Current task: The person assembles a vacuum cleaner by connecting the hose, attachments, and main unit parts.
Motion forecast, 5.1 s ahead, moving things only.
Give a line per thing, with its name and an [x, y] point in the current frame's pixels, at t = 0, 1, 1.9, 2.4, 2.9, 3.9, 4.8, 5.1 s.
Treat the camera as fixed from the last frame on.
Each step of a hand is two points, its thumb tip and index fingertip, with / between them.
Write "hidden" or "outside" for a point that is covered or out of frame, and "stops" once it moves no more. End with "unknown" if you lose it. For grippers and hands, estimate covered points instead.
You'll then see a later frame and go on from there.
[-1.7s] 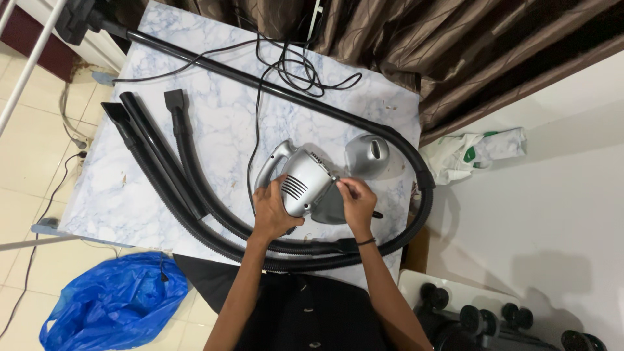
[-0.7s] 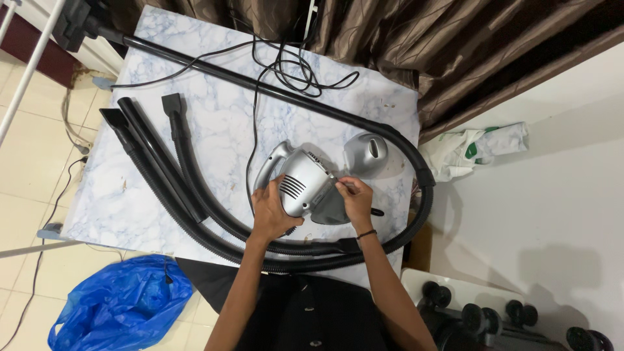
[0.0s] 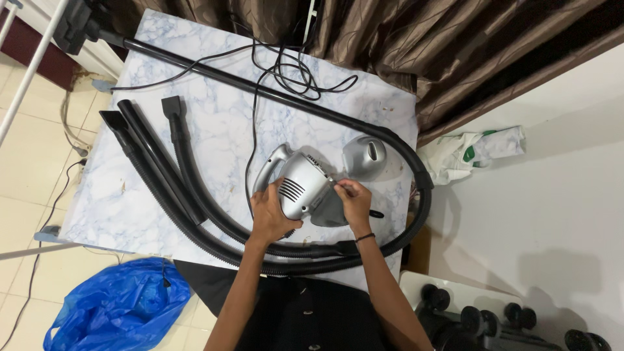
gray and yellow cleaning cloth: [331, 209] [329, 221] [326, 218] [322, 221] stops
right hand: [336, 186]/[338, 183] [325, 210]/[328, 203] [329, 194]/[331, 192] [311, 211]/[315, 206] [310, 209]/[314, 206] [316, 205]/[317, 201] [315, 203]/[317, 199] [321, 207]/[322, 205]

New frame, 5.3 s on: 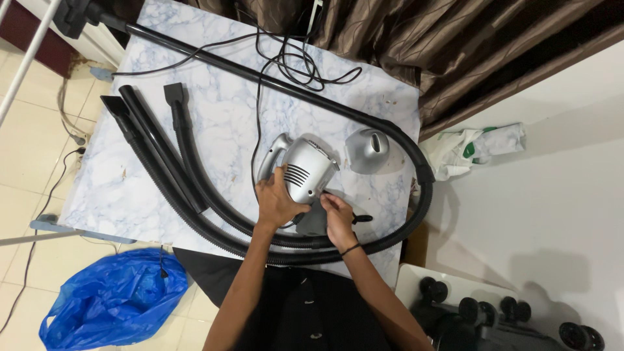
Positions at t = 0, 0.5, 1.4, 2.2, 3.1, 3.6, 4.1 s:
gray and yellow cleaning cloth: [320, 217] [319, 218] [318, 216] [318, 215] [328, 198] [326, 201] [350, 197]
right hand: [323, 198]/[322, 196] [323, 198]/[323, 195] [316, 193]/[318, 190] [317, 187]/[320, 183] [324, 157]/[327, 153] [316, 166]/[317, 163] [311, 185]/[312, 182]

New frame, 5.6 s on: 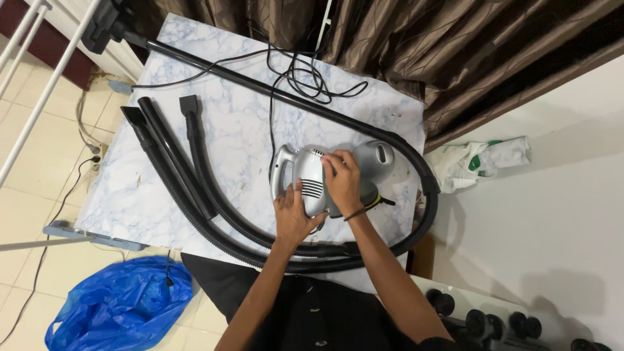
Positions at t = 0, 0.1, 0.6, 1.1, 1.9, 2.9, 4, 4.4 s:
silver handheld vacuum body: [309, 178] [310, 179] [310, 179] [307, 178] [311, 178] [319, 181] stops
gray and yellow cleaning cloth: [364, 194] [363, 192] [362, 191] [357, 190] [356, 204] [366, 204] [331, 214] [357, 208]
left hand: [327, 214]/[298, 180] [326, 214]/[297, 180] [327, 214]/[299, 180] [321, 216]/[298, 180] [301, 208]/[276, 185] [293, 191]/[289, 179] [307, 198]/[296, 187] [306, 195]/[297, 188]
right hand: [323, 160]/[324, 156] [323, 159]/[324, 154] [314, 159]/[315, 156] [307, 172]/[304, 170] [317, 195]/[313, 184] [326, 193]/[328, 184] [330, 191]/[332, 185] [318, 201]/[319, 195]

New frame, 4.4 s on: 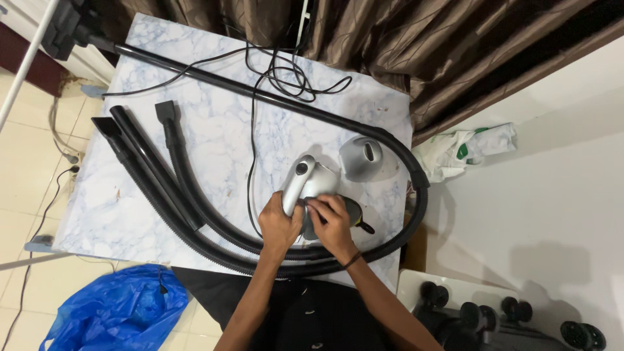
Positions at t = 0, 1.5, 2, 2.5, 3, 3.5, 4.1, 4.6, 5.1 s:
gray and yellow cleaning cloth: [349, 212] [327, 211] [326, 211] [320, 227] [342, 218] [322, 215] [327, 210] [320, 226] [347, 217]
right hand: [309, 207]/[310, 200] [331, 181]/[337, 177] [321, 168]/[323, 164] [307, 194]/[305, 189] [303, 221]/[303, 213] [322, 185]/[322, 178] [329, 176]/[331, 171] [316, 200]/[316, 193] [308, 217]/[308, 210]

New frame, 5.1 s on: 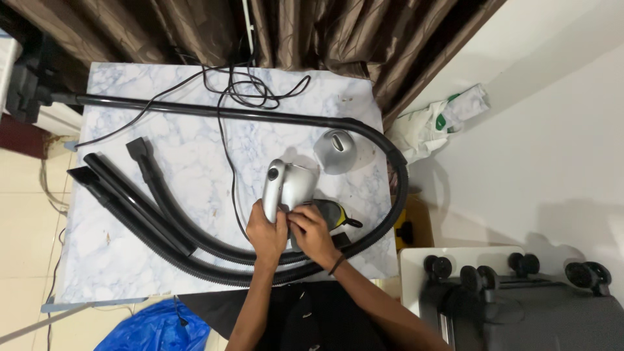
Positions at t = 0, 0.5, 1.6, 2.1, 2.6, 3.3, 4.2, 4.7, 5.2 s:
silver handheld vacuum body: [291, 189] [283, 196] [273, 200] [271, 206] [268, 208] [268, 208] [271, 207] [268, 213] [271, 212]
gray and yellow cleaning cloth: [328, 214] [307, 216] [304, 230] [334, 206] [328, 201] [328, 201] [329, 203] [333, 207] [336, 208]
left hand: [278, 209]/[266, 200] [274, 210]/[261, 201] [258, 213]/[249, 211] [277, 226]/[265, 230] [281, 232]/[266, 235] [286, 231]/[269, 235] [288, 230]/[270, 234] [293, 242]/[268, 240] [300, 240]/[272, 237]
right hand: [290, 222]/[288, 215] [301, 186]/[304, 181] [298, 202]/[301, 198] [294, 201]/[296, 194] [287, 209]/[285, 205] [287, 206]/[287, 202] [291, 212]/[290, 207] [297, 197]/[299, 193] [301, 198]/[304, 194]

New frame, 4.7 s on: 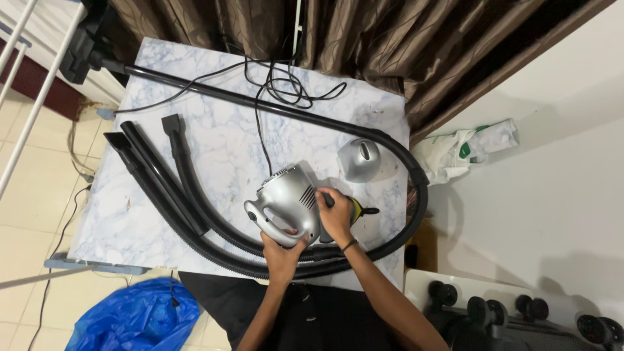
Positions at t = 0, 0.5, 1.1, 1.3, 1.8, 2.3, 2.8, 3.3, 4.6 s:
right hand: [317, 193]/[320, 189] [321, 195]/[325, 191] [323, 192]/[325, 188] [315, 210]/[317, 205] [315, 207]/[316, 202] [322, 194]/[325, 190] [318, 203]/[320, 199] [315, 210]/[316, 206] [328, 204]/[330, 200]

